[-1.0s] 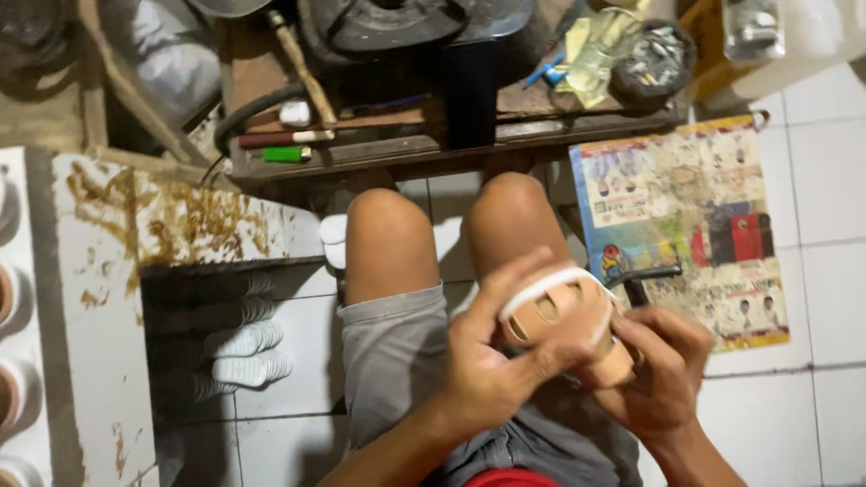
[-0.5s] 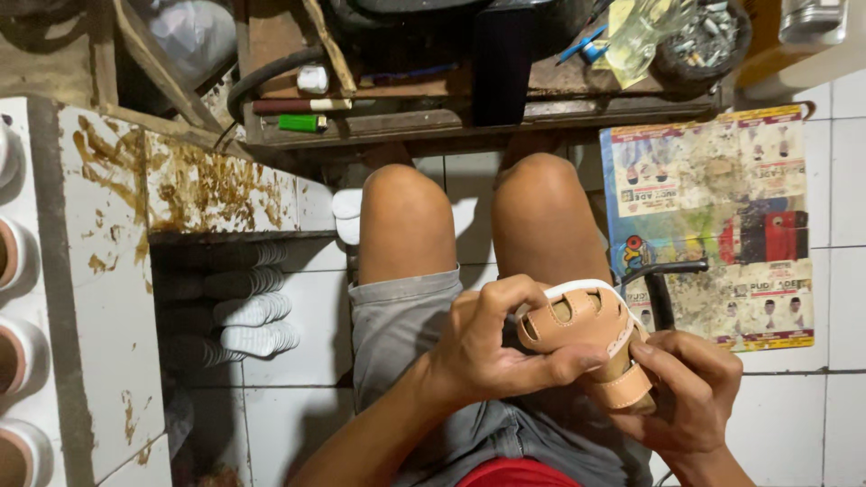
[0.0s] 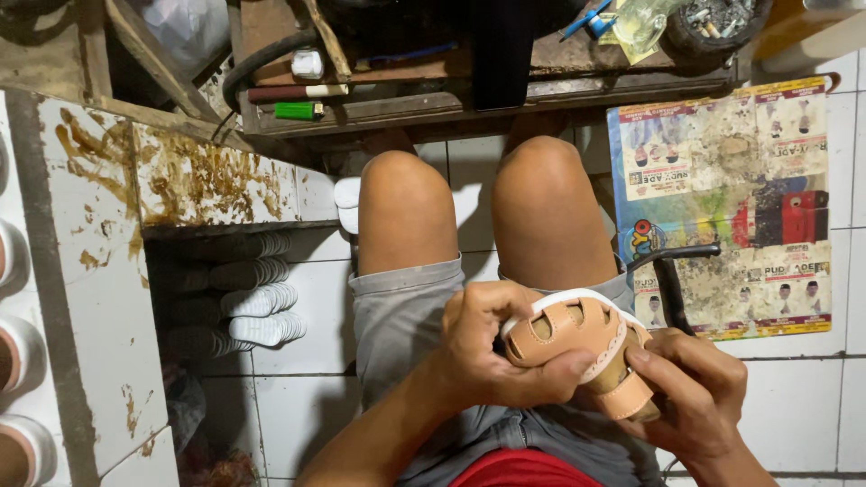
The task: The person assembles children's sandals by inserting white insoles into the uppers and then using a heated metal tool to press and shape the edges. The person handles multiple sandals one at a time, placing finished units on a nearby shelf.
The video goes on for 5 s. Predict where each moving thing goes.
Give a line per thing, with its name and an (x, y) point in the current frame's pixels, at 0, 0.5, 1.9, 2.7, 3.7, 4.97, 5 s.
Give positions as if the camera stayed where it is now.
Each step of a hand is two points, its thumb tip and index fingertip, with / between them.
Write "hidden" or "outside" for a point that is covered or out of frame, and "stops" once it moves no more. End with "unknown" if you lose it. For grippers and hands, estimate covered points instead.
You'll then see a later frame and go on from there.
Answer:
tan sandal with white sole: (582, 349) (599, 322) (821, 208) (603, 212) (524, 272) outside outside
left hand: (586, 355)/(527, 304) (590, 355)/(543, 267) (520, 280)/(525, 255) (644, 300)/(538, 179) (518, 298)/(492, 218) outside outside
right hand: (600, 388)/(642, 353) (624, 360)/(663, 324) (830, 240)/(791, 210) (628, 303)/(678, 241) (616, 307)/(557, 240) (304, 400)/(251, 363) (309, 384)/(259, 348)

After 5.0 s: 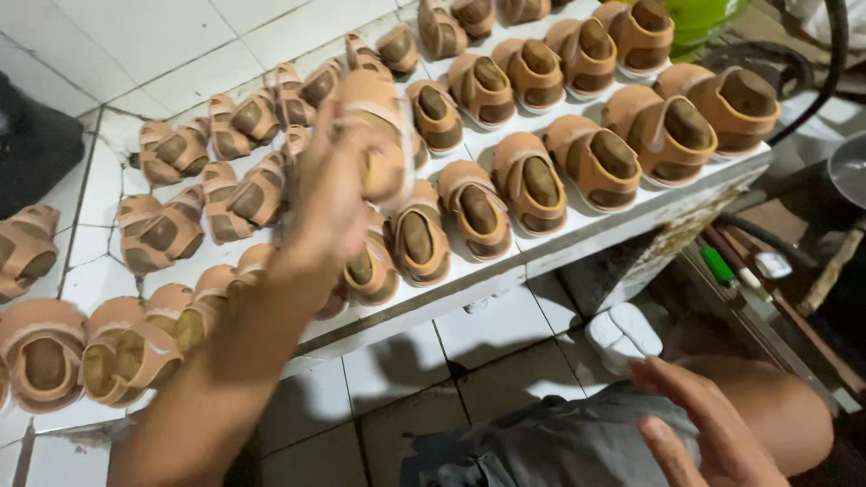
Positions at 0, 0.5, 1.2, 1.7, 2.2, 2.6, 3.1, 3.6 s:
tan sandal with white sole: (374, 133) (343, 144) (343, 144) (334, 159) hidden hidden hidden hidden
tan sandal upper on last, without sole: (299, 152) (308, 179) (536, 403) (764, 428) outside outside outside outside
left hand: (383, 136)/(370, 96) (305, 143)/(296, 131) (377, 207)/(344, 135) (339, 159)/(325, 176) (560, 263)/(550, 216) (699, 355)/(709, 349) (653, 347)/(660, 343) (622, 376)/(633, 361)
right hand: (647, 415)/(658, 364) (725, 436)/(720, 407) (596, 386)/(534, 352) (845, 444)/(767, 381) outside outside outside outside

